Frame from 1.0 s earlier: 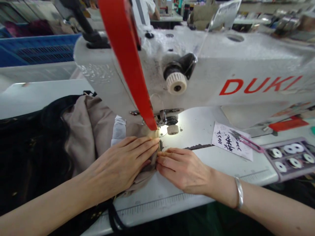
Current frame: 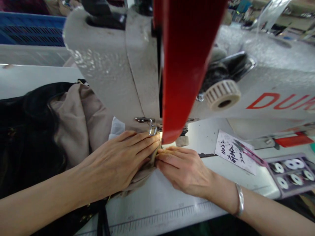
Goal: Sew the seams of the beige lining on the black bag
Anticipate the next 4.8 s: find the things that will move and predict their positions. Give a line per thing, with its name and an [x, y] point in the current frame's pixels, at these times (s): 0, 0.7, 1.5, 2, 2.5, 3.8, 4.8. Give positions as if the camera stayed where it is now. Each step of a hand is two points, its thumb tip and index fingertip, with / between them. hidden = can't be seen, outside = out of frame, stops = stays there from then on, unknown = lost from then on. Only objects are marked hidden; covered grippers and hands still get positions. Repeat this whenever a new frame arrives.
black bag with beige lining: [44, 141] [51, 130] [50, 128] [54, 132] [60, 145] [46, 139] [52, 134]
left hand: [144, 158]/[159, 146] [144, 148]/[153, 143] unknown
right hand: [162, 166]/[160, 170] [161, 162]/[158, 160] [165, 156]/[157, 149] [165, 158]/[156, 154] [170, 153]/[165, 155] [170, 153]/[163, 154] [171, 152]/[163, 149]

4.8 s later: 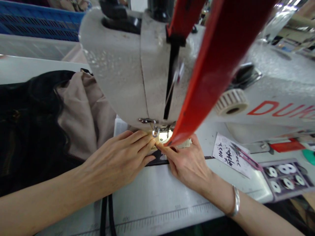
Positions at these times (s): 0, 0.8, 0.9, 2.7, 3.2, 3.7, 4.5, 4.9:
black bag with beige lining: [49, 131] [50, 126] [48, 122] hidden hidden hidden hidden hidden
pink thread snips: [246, 159] [246, 159] [246, 159] [208, 213] [171, 197] [182, 199] [193, 225] outside
left hand: [153, 154]/[156, 142] [153, 145]/[153, 139] [153, 145]/[154, 139] unknown
right hand: [170, 153]/[161, 150] [168, 148]/[165, 150] [169, 148]/[163, 146] [191, 213]/[194, 195] [157, 203]/[147, 182] [163, 221]/[155, 211] outside/[188, 212] outside

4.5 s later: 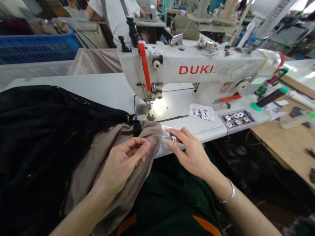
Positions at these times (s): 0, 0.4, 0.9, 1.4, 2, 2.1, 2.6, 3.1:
black bag with beige lining: [74, 151] [75, 151] [70, 150] [40, 165] [37, 171] [35, 177] [35, 196] [43, 196]
pink thread snips: [172, 138] [165, 149] [170, 148] [208, 109] [202, 112] [201, 112] [188, 157] [139, 211]
left hand: [152, 144]/[149, 147] [155, 146]/[152, 149] [148, 144]/[145, 147] outside/[58, 228] [104, 228]/[110, 220] [101, 231]/[112, 216] [119, 216]/[133, 215] [131, 211]/[145, 196]
right hand: [168, 143]/[167, 130] [164, 151]/[169, 153] [169, 148]/[173, 150] [202, 109]/[205, 101] [200, 112]/[200, 107] [201, 111]/[201, 108] [185, 152]/[180, 137] [153, 206]/[143, 189]

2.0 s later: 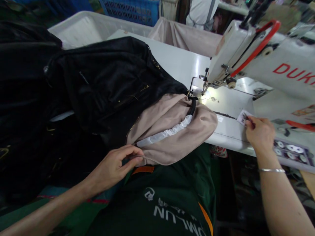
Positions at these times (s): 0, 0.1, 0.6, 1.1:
black bag with beige lining: [123, 98] [124, 101] [136, 111] [141, 113]
pink thread snips: [250, 122] [250, 121] [241, 148] [192, 159]
left hand: [142, 158]/[143, 156] [144, 158]/[148, 155] [173, 155]/[174, 162] [183, 157]/[184, 156]
right hand: [247, 122]/[249, 117] [249, 121]/[250, 119] [234, 145]/[234, 131] [195, 166]/[194, 149]

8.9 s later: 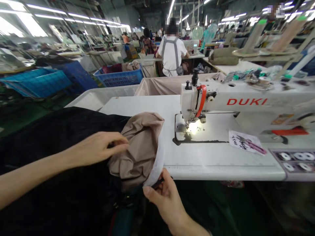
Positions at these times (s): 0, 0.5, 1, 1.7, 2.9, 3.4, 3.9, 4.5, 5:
black bag with beige lining: [94, 164] [87, 152] [99, 167] [122, 168] [137, 169] [122, 162] [142, 166] [158, 160] [157, 158]
right hand: [144, 189]/[148, 177] [132, 171]/[127, 153] [143, 186]/[147, 166] [191, 224]/[193, 231] [197, 196]/[190, 182] [153, 205]/[156, 198] unknown

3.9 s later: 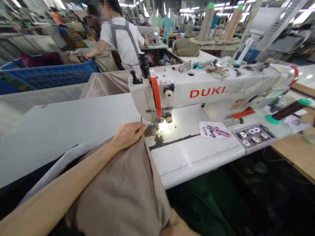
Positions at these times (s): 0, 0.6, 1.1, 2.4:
black bag with beige lining: [98, 200] [116, 189] [114, 188] [115, 177]
left hand: [147, 125]/[140, 133] [152, 131]/[152, 132] [149, 134]/[147, 137] [153, 130]/[151, 134]

